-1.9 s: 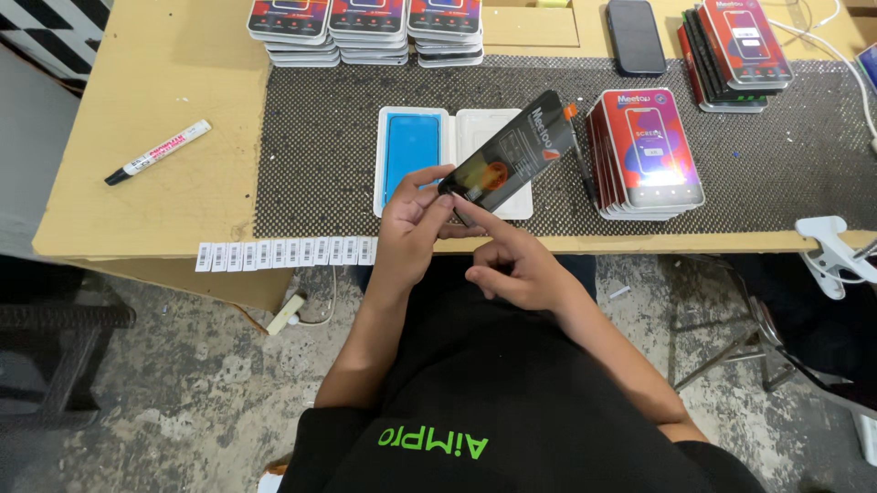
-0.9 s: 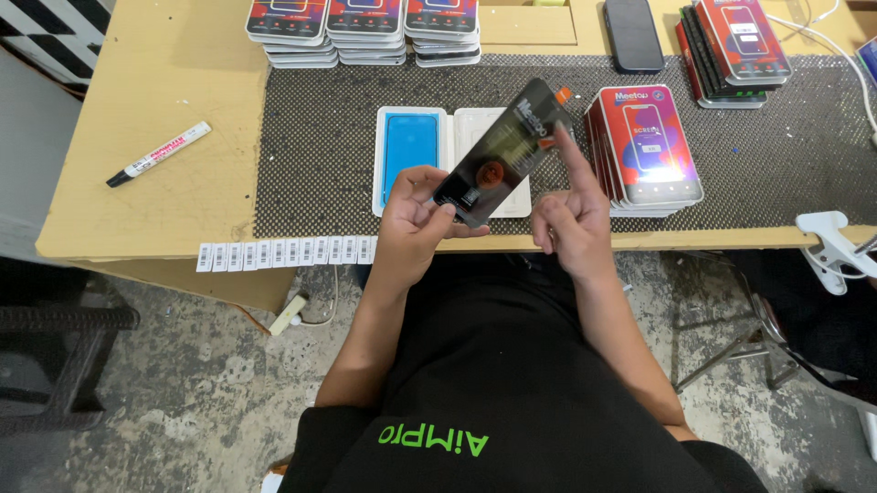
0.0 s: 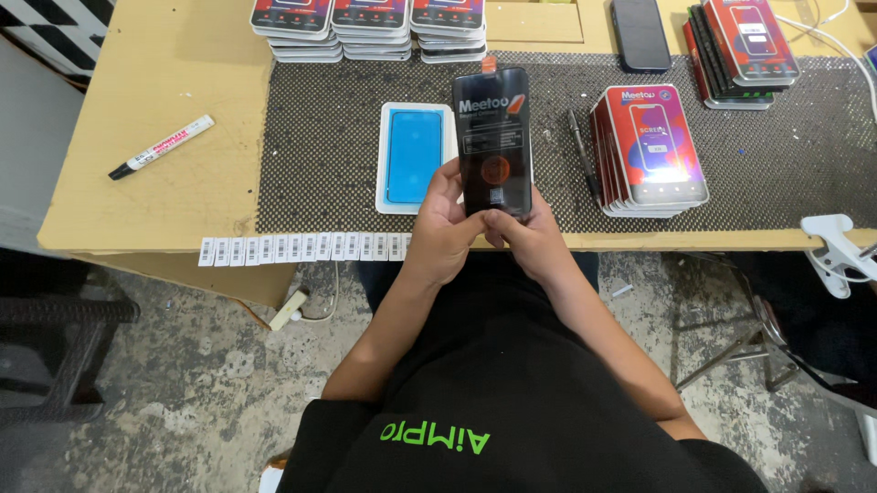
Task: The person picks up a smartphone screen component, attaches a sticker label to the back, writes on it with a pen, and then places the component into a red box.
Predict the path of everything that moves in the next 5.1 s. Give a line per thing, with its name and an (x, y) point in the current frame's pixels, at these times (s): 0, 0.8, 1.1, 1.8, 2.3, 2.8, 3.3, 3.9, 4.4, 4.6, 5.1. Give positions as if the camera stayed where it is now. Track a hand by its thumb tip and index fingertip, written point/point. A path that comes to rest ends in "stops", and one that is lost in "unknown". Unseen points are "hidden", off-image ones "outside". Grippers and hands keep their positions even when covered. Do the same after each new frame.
smartphone screen component: (493, 144) (491, 145) (501, 152) (513, 164) (523, 177) (523, 186) (526, 194) (525, 204) (523, 206) (523, 207) (528, 217)
left hand: (495, 212)/(474, 158) (488, 216)/(469, 164) (486, 219)/(473, 166) (491, 230)/(486, 175) (494, 239)/(496, 182) (486, 245)/(496, 193) (489, 250)/(501, 198) (481, 253)/(507, 204) (479, 253)/(505, 205) (482, 258)/(509, 206) (481, 265)/(514, 217)
right hand: (488, 215)/(494, 195) (522, 204)/(501, 177) (508, 214)/(503, 190) (531, 192)/(510, 181) (536, 196)/(517, 188) (549, 188)/(519, 186) (548, 187)/(539, 173) (574, 180)/(543, 179) (596, 176)/(545, 185) (565, 186)/(545, 172) (575, 179)/(546, 177)

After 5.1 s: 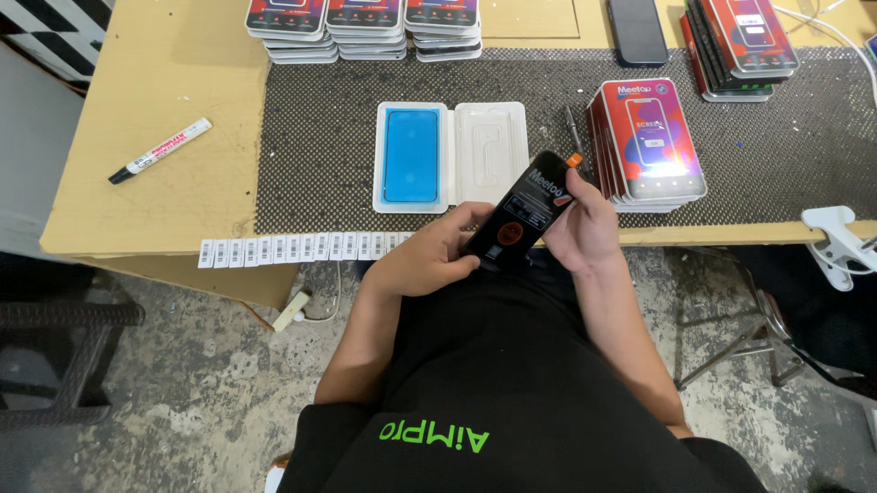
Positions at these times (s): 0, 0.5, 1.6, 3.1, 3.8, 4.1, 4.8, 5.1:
smartphone screen component: (523, 214) (514, 185) (496, 221) (472, 189) (488, 202) (489, 204) (500, 205) (493, 200)
left hand: (477, 262)/(509, 214) (476, 241)/(490, 187) (456, 199)/(466, 166) (457, 218)/(476, 174) (465, 232)/(490, 191) (466, 232)/(491, 192) (477, 234)/(506, 201) (476, 233)/(499, 195)
right hand: (571, 175)/(542, 174) (509, 204)/(508, 179) (499, 233)/(491, 213) (520, 204)/(517, 166) (555, 194)/(548, 164) (553, 194)/(548, 163) (548, 183)/(551, 172) (522, 190)/(527, 191)

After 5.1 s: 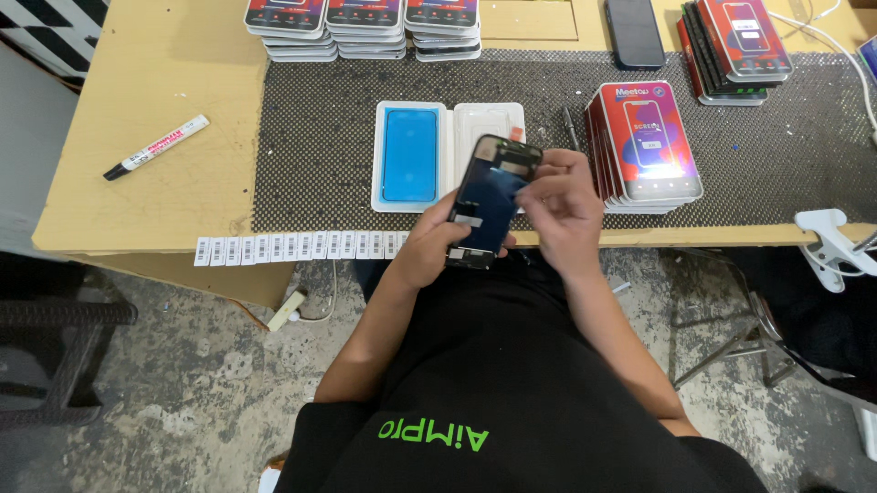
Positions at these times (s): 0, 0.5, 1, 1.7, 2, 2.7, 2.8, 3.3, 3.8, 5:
smartphone screen component: (492, 201) (415, 163) (376, 152) (326, 159) (325, 160) (373, 195) (374, 189) (352, 199) (352, 190) (434, 173)
white barcode sticker label: (203, 252) (203, 252) (203, 252) (203, 252) (203, 252) (203, 252) (203, 252) (231, 197) (267, 128) (458, 158)
left hand: (475, 234)/(498, 196) (413, 180)/(413, 165) (377, 168)/(368, 142) (334, 171)/(329, 157) (332, 173)/(329, 160) (346, 216)/(359, 193) (342, 210)/(352, 186) (343, 220)/(347, 191) (355, 208)/(367, 190) (447, 197)/(452, 173)
right hand: (521, 191)/(526, 192) (442, 179)/(443, 176) (409, 168)/(411, 162) (425, 236)/(418, 237) (426, 260)/(411, 244) (324, 221)/(307, 220) (265, 238)/(242, 243) (192, 257)/(189, 266) (258, 128)/(241, 107) (465, 154)/(477, 143)

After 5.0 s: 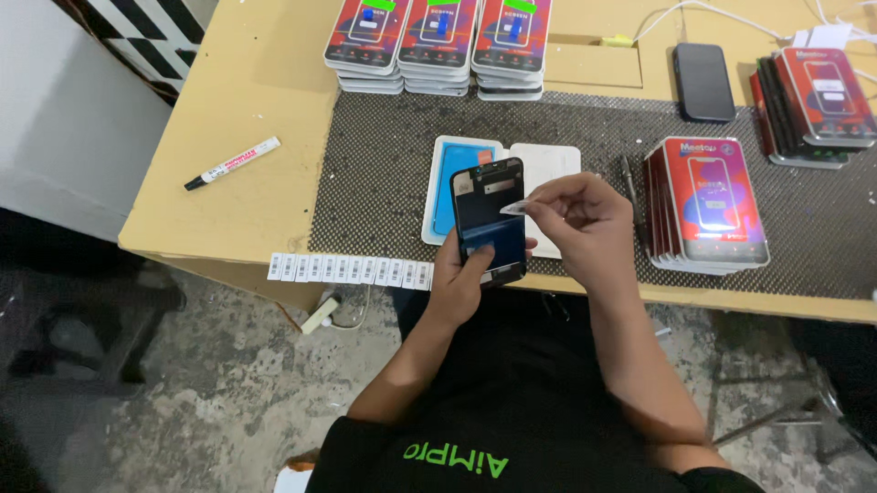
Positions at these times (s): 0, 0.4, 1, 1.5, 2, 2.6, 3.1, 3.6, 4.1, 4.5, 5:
smartphone screen component: (491, 222) (495, 223) (494, 225) (504, 235) (518, 246) (504, 242) (502, 244) (500, 243) (502, 241) (516, 249) (519, 252)
white barcode sticker label: (515, 208) (495, 218) (492, 216) (501, 222) (516, 231) (508, 228) (507, 228) (503, 227) (504, 225) (520, 233) (523, 236)
clear pen with black grip: (629, 185) (629, 185) (629, 185) (629, 185) (629, 185) (612, 188) (598, 191) (659, 186) (665, 275) (644, 286) (645, 290)
left hand: (501, 246)/(509, 223) (492, 245)/(503, 224) (492, 246)/(502, 225) (499, 257)/(506, 231) (509, 266)/(524, 239) (498, 262)/(517, 236) (496, 264)/(513, 237) (494, 262)/(510, 238) (501, 267)/(513, 232) (513, 277)/(525, 238) (515, 276)/(530, 234)
right hand: (524, 206)/(537, 197) (500, 214)/(517, 198) (500, 205)/(512, 200) (513, 208)/(573, 158) (519, 223)/(583, 145) (602, 179)/(633, 138) (603, 218)/(614, 184) (645, 202)/(672, 170) (627, 263)/(581, 266) (539, 253)/(554, 253) (540, 250)/(554, 257)

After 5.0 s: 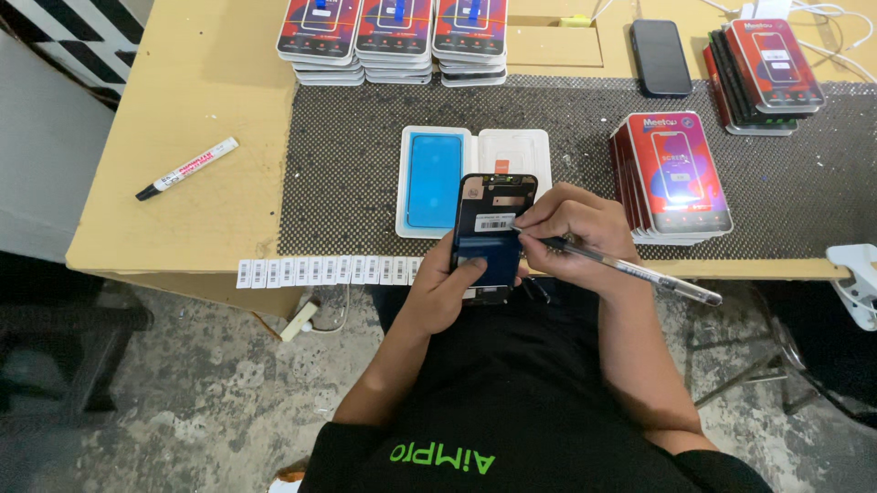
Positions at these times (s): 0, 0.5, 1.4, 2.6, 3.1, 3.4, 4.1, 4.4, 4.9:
smartphone screen component: (492, 238) (491, 239) (491, 238) (468, 227) (490, 234) (490, 236) (494, 234) stops
white barcode sticker label: (495, 222) (494, 222) (494, 223) (470, 208) (493, 217) (493, 220) (498, 218) stops
clear pen with black grip: (618, 264) (618, 264) (620, 267) (567, 168) stops
left hand: (491, 262)/(502, 219) (493, 265)/(504, 224) (491, 264)/(502, 219) (467, 252)/(476, 211) (488, 260)/(498, 222) (485, 262)/(500, 228) (495, 263)/(508, 228) stops
right hand: (513, 234)/(527, 240) (512, 236)/(527, 242) (515, 237)/(530, 241) (544, 200)/(547, 150) (501, 234)/(487, 226) (519, 214)/(524, 241) (501, 239)/(490, 232) (505, 226)/(495, 221) (494, 238)/(495, 210)

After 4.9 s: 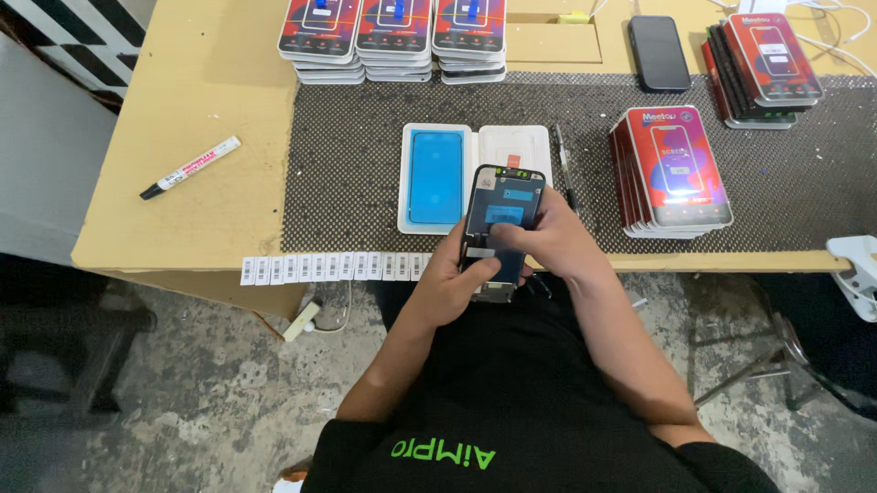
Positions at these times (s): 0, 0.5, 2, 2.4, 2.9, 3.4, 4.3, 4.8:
smartphone screen component: (500, 233) (498, 230) (516, 241) (511, 240) (518, 242) (515, 176) (514, 165) (524, 169)
white barcode sticker label: (504, 215) (502, 212) (515, 226) (516, 225) (525, 225) hidden hidden hidden
left hand: (501, 261)/(513, 224) (506, 266)/(513, 225) (508, 279)/(517, 231) (510, 275)/(519, 229) (512, 267)/(527, 227) (516, 218)/(513, 161) (497, 199)/(500, 165) (505, 200)/(508, 165)
right hand: (495, 234)/(497, 206) (498, 230)/(522, 144) (509, 231)/(515, 211) (532, 207)/(531, 219) (550, 205)/(520, 210) (495, 267)/(515, 198) (531, 230)/(546, 186) (535, 228)/(547, 189)

